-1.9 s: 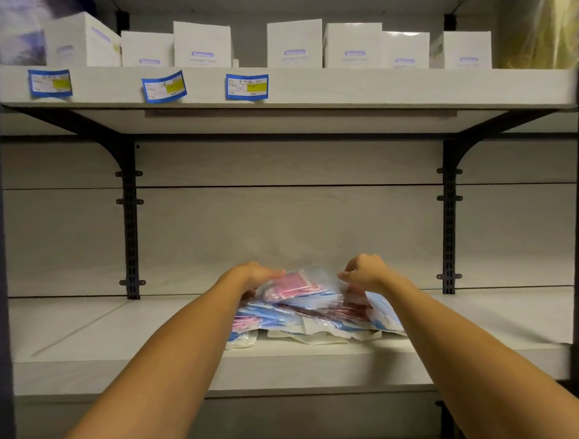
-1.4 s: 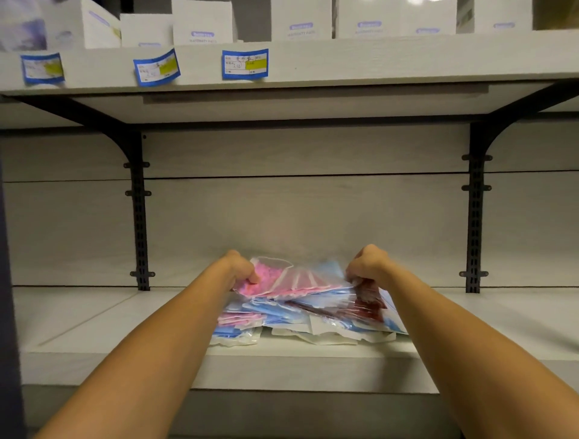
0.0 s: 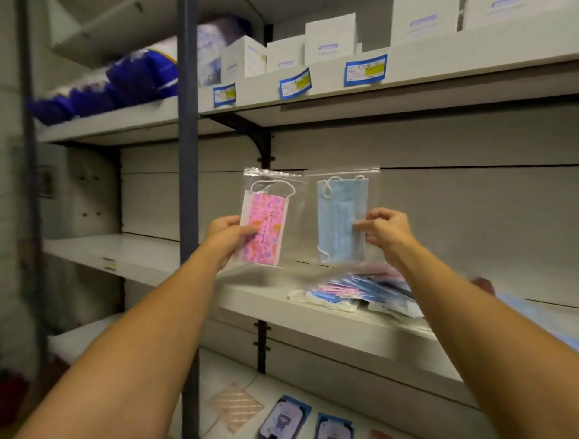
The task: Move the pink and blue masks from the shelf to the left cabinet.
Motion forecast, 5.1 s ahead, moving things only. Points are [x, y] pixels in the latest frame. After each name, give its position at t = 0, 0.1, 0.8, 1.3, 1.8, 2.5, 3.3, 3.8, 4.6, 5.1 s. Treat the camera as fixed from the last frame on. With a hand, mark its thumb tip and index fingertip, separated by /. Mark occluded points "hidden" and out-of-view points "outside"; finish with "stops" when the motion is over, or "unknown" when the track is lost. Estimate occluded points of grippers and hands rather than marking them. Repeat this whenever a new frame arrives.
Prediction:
pink patterned mask in clear bag: [265, 227] [239, 230] [12, 248] outside outside [18, 212] [82, 226] [83, 234] stops
blue mask in clear bag: [342, 219] [311, 224] [115, 239] [68, 232] [78, 215] [85, 214] [112, 206] [119, 221] [114, 240] [111, 241]
left hand: [259, 231]/[258, 225] [236, 235]/[235, 229] [13, 254]/[17, 247] outside outside [22, 216]/[25, 213] [86, 228]/[88, 225] [92, 238]/[88, 231] [93, 237]/[93, 231] [95, 230]/[97, 227]
right hand: [353, 228]/[363, 219] [323, 232]/[331, 225] [126, 246]/[136, 237] [77, 239]/[85, 230] [84, 221]/[94, 213] [86, 220]/[100, 215] [120, 210]/[121, 204] [123, 221]/[131, 218] [120, 240]/[126, 239] [125, 233]/[127, 232]

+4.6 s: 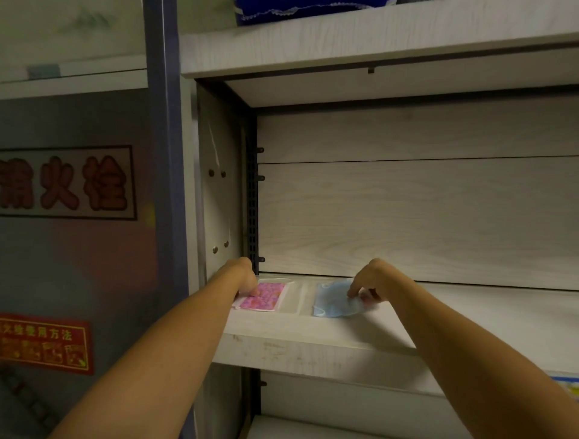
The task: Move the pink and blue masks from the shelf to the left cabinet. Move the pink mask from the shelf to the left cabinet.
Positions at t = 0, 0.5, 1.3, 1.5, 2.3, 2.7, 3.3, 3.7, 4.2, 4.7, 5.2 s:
left hand: [259, 295]/[249, 281] [257, 278]/[252, 271] [363, 278]/[360, 277] [426, 298]/[419, 301] outside outside outside outside outside outside outside
right hand: [345, 295]/[361, 291] [362, 281]/[376, 280] [512, 318]/[518, 299] outside outside outside outside outside outside outside outside

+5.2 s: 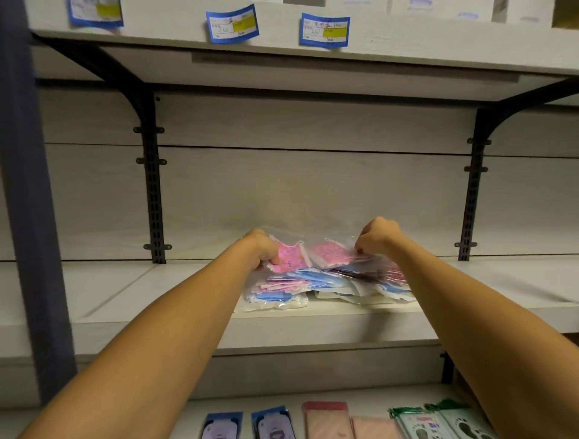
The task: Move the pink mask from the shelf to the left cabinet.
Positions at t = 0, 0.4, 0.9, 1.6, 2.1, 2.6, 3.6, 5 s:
pink patterned mask in clear bag: [289, 257] [275, 249] [248, 247] [102, 265] outside outside outside outside
pink patterned mask in clear bag: [332, 253] [352, 253] [355, 262] [218, 246] [13, 284] outside outside outside
left hand: [275, 265]/[270, 256] [258, 265]/[260, 259] [236, 249]/[236, 247] [64, 280]/[60, 265] outside outside outside outside
right hand: [358, 248]/[363, 249] [382, 245]/[383, 240] [358, 246]/[363, 249] [234, 244]/[238, 230] [25, 282]/[48, 264] outside outside outside

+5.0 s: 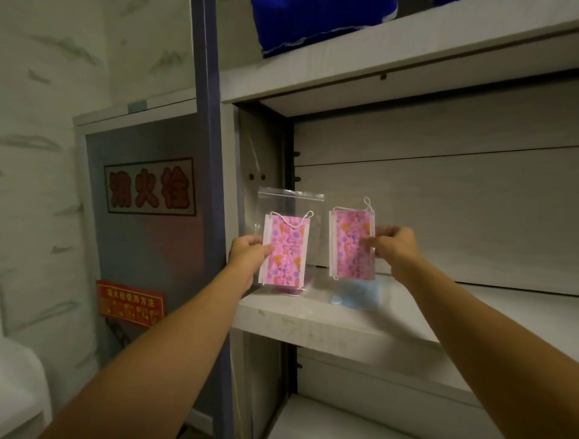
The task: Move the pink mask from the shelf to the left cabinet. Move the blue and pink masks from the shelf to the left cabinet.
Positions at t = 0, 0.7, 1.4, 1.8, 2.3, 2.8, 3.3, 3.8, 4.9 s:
pink patterned mask in clear bag: [286, 251] [301, 277] [295, 285] hidden hidden hidden hidden hidden hidden
pink patterned mask in clear bag: [352, 243] [366, 234] [334, 254] [300, 279] [297, 282] [297, 282] [297, 282] [297, 282] hidden
left hand: [270, 247]/[269, 243] [291, 275]/[287, 271] [285, 256]/[278, 251] [284, 257]/[279, 249] [283, 256]/[282, 250] [339, 282]/[345, 276] [414, 299]/[415, 292] [552, 325]/[545, 316] unknown
right hand: [362, 243]/[369, 238] [375, 234]/[384, 227] [342, 250]/[349, 246] [306, 271]/[324, 269] [334, 265]/[347, 250] [403, 294]/[412, 282] [573, 342]/[576, 319] outside unknown

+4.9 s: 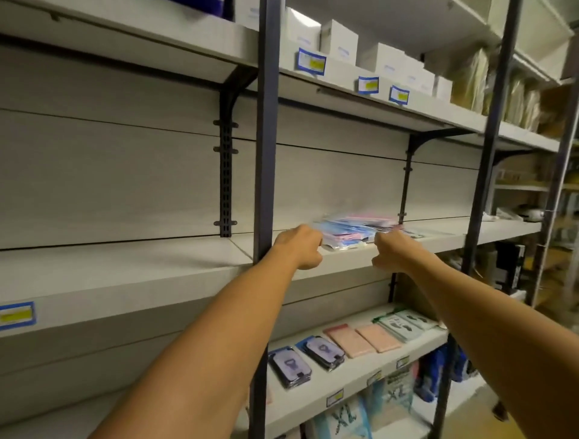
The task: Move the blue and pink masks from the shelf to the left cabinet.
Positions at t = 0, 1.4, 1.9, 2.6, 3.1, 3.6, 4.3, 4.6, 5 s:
blue mask in clear bag: hidden [354, 223] [355, 224] [358, 227] [335, 214] [290, 240] outside outside outside
pink patterned mask in clear bag: hidden [370, 218] [377, 220] [376, 209] [359, 199] [313, 222] [120, 263] [24, 258] outside
left hand: [314, 251]/[316, 245] [348, 219]/[342, 222] [342, 224]/[330, 217] [343, 229]/[346, 225] [324, 221]/[319, 216] [272, 254]/[262, 245] outside outside outside
right hand: [376, 260]/[379, 252] [371, 210]/[382, 211] [382, 221]/[390, 220] [383, 214]/[381, 208] [362, 207]/[361, 201] [321, 212]/[318, 205] [154, 264]/[155, 255] [61, 259]/[66, 243] outside

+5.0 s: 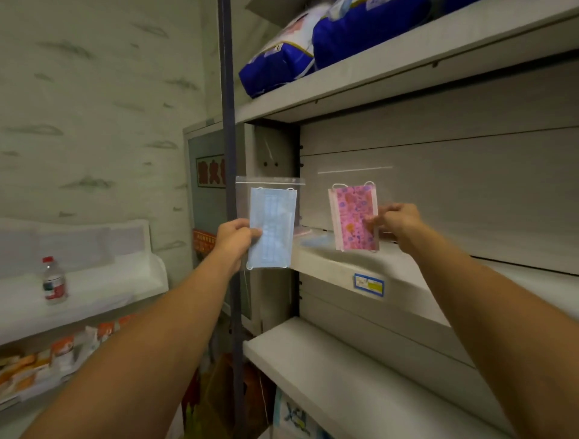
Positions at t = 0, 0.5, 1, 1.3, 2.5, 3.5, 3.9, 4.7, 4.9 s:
blue mask in clear bag: [271, 227] [277, 215] [298, 216] [313, 223] [314, 240] stops
pink patterned mask in clear bag: [355, 217] [341, 201] [340, 204] [352, 214] [325, 209] [284, 233] stops
left hand: [262, 233]/[259, 226] [270, 219]/[268, 215] [294, 217]/[294, 212] [309, 226]/[307, 223] [282, 227]/[285, 218] [265, 222]/[270, 216] [296, 224]/[302, 218] [370, 250]/[382, 244] [399, 261]/[413, 254]
right hand: [364, 225]/[372, 216] [347, 204]/[356, 202] [343, 209]/[350, 205] [355, 220]/[363, 218] [327, 210]/[330, 207] [293, 225]/[310, 212] [334, 234]/[342, 227] [444, 275]/[453, 266] [506, 298]/[518, 291]

